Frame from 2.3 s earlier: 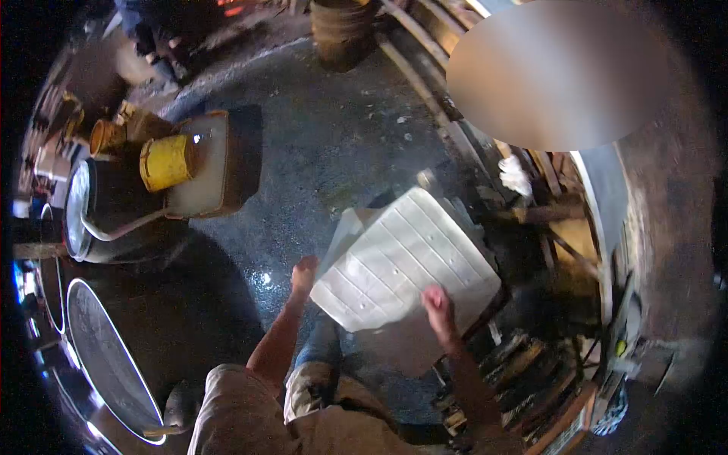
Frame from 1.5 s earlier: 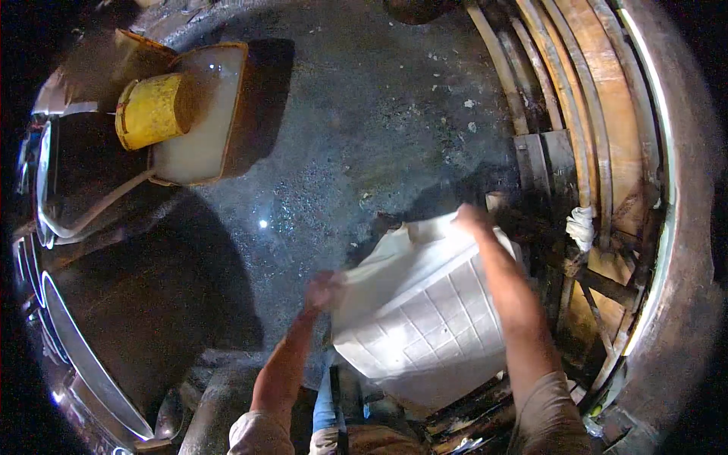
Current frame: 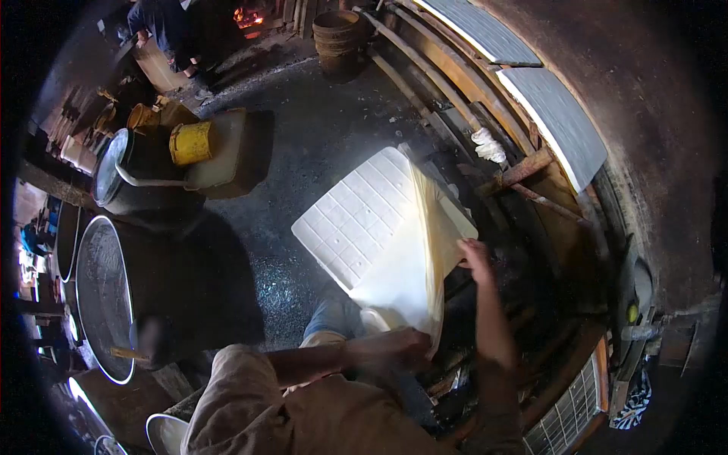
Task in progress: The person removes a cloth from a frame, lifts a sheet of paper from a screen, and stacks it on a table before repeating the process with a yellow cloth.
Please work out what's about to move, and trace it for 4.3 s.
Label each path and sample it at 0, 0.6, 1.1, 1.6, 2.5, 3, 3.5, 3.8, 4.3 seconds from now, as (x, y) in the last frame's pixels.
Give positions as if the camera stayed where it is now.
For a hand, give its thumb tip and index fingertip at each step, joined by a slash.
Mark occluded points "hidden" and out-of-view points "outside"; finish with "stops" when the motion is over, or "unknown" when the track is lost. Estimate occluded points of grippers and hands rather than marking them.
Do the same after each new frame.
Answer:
white cloth: (412, 267) (414, 257) (420, 250) (486, 286) (457, 275) stops
white grid-patterned slab: (358, 222) (358, 222) (358, 222) (358, 222) (358, 222) (358, 222) (391, 235) (393, 230) (384, 223)
left hand: (420, 363)/(421, 354) (335, 268)/(346, 269) (333, 288)/(354, 282) (436, 432)/(454, 419) (347, 314)/(358, 309) (276, 229)/(280, 229) (332, 197)/(329, 191) (354, 188)/(349, 185) (357, 182)/(352, 175)
right hand: (463, 237)/(462, 238) (404, 194)/(419, 191) (485, 187)/(481, 180) (615, 266)/(623, 262) (493, 320)/(506, 315) (405, 341)/(413, 340) (428, 290)/(427, 295) (438, 271)/(445, 278) (432, 272)/(443, 279)

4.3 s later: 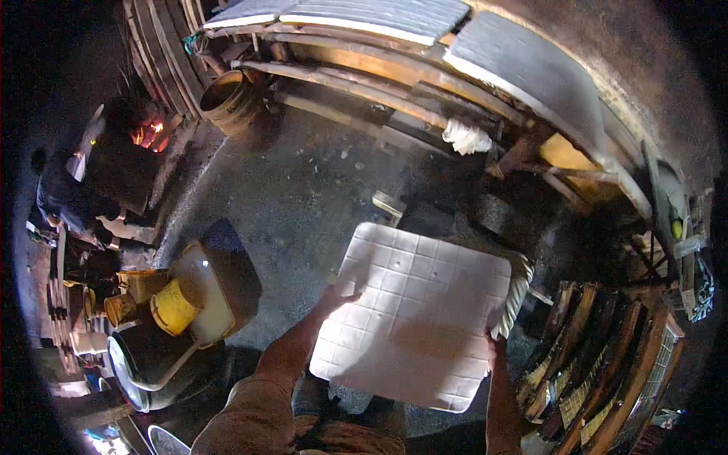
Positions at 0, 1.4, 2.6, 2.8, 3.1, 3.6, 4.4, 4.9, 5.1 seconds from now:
white cloth: (518, 290) (518, 290) (518, 290) (518, 290) (518, 290) (518, 290) (518, 290) (518, 290) (467, 301)
white grid-patterned slab: (412, 315) (274, 106) (281, 81) (300, 62) stops
left hand: (359, 295)/(347, 281) (242, 101)/(244, 104) (260, 66)/(260, 66) (242, 92)/(246, 91) (254, 172)/(261, 177) (272, 304)/(282, 307) (404, 381)/(405, 380) (417, 356)/(421, 357) (427, 341)/(431, 344)
right hand: (485, 327)/(496, 321) (348, 107)/(352, 107) (351, 95)/(359, 99) (300, 118)/(311, 124) (266, 241)/(274, 243) (269, 380)/(273, 377) (452, 411)/(448, 400) (458, 373)/(453, 369) (464, 355)/(455, 355)

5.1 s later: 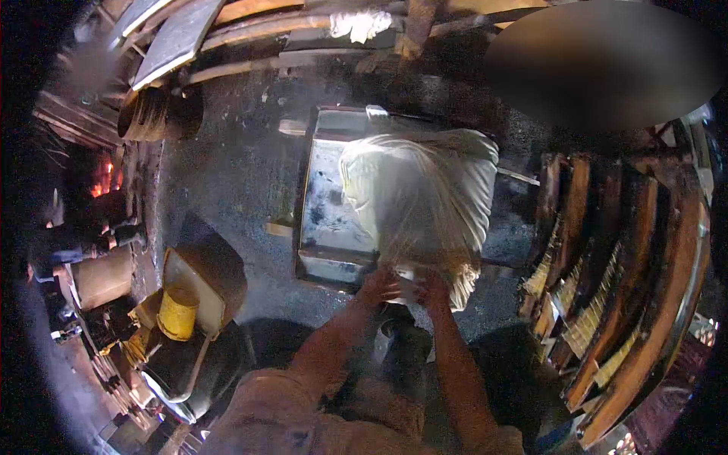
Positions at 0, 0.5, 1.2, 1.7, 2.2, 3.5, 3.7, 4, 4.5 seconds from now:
white cloth: (421, 205) (425, 206) (412, 227) (524, 327) (667, 377) (669, 330) stops
dark metal pressing tray: (347, 210) (347, 210) (347, 210) (347, 210) (347, 210) (347, 210) (392, 228) (390, 230) (526, 291)
left hand: (383, 266)/(394, 267) (396, 262)/(395, 267) (382, 299)/(381, 295) outside unknown
right hand: (434, 273)/(425, 274) (422, 271)/(433, 263) (413, 291)/(423, 284) (491, 376)/(490, 364) (608, 451)/(612, 436) (471, 316)/(471, 312) (452, 299)/(453, 296) (462, 297)/(464, 292) (567, 439)/(587, 425)

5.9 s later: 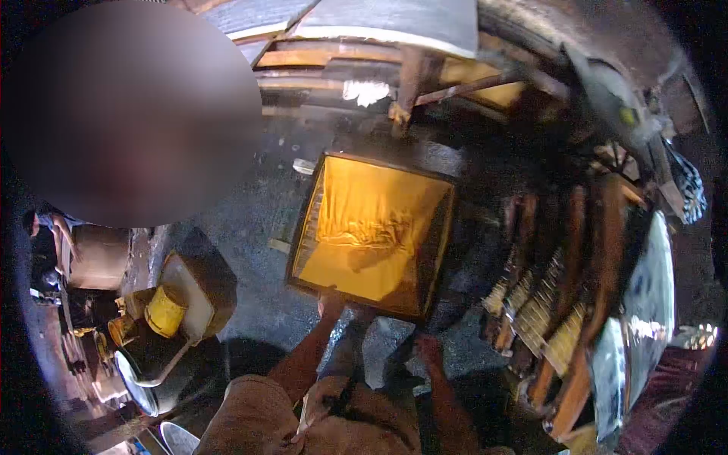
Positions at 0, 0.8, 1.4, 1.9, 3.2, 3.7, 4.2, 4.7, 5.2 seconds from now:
yellow cloth: (373, 233) (359, 195) (349, 244) (339, 327) (456, 373) (456, 373) (456, 373) (377, 236) (322, 212)
woven bamboo mat: hidden hidden (382, 228) (382, 228) (373, 233) (652, 293) (647, 314) stops
left hand: (345, 290)/(335, 283) (343, 195)/(342, 193) (350, 256)/(346, 239) (318, 351)/(316, 344) (286, 274)/(290, 265) (541, 322)/(548, 296) (460, 296)/(462, 289) (379, 295)/(365, 294) (310, 311)/(316, 305)
right hand: (426, 338)/(423, 332) (412, 202)/(414, 202) (380, 268)/(385, 262) (387, 360)/(388, 354) (391, 256)/(395, 248) unknown

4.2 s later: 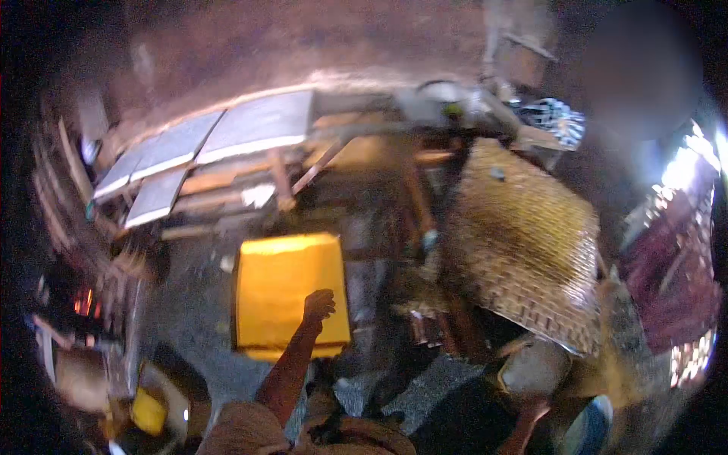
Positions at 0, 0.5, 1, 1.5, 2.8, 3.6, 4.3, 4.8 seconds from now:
yellow cloth: (291, 293) (277, 285) (237, 279) (195, 277) (306, 277) (282, 304) (295, 352) (287, 371)
left hand: (327, 291)/(331, 288) (302, 337)/(293, 340) (248, 356)/(253, 353) (198, 350)/(203, 351) (343, 357)/(335, 347) (298, 363)/(300, 362) (265, 363)/(272, 360) (259, 398)/(258, 395)
right hand: (531, 390)/(538, 392) (350, 359)/(350, 359) (287, 277)/(287, 280) (215, 227)/(214, 223) (346, 212)/(349, 215) (374, 317)/(379, 316) (340, 354)/(332, 352) (346, 394)/(342, 393)

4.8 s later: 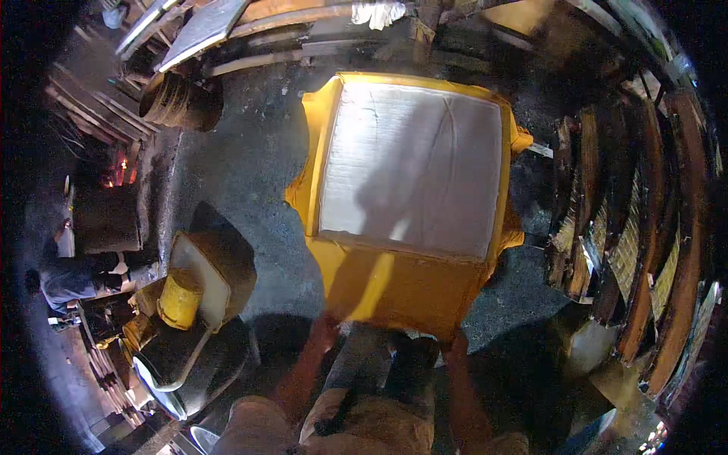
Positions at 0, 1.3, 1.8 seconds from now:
yellow cloth: (398, 290) (412, 141) (414, 155)
left hand: (339, 315)/(337, 307) (358, 73)/(354, 75) (334, 99)/(326, 92)
right hand: (458, 326)/(451, 321) (498, 102)/(500, 101) (504, 123)/(511, 118)

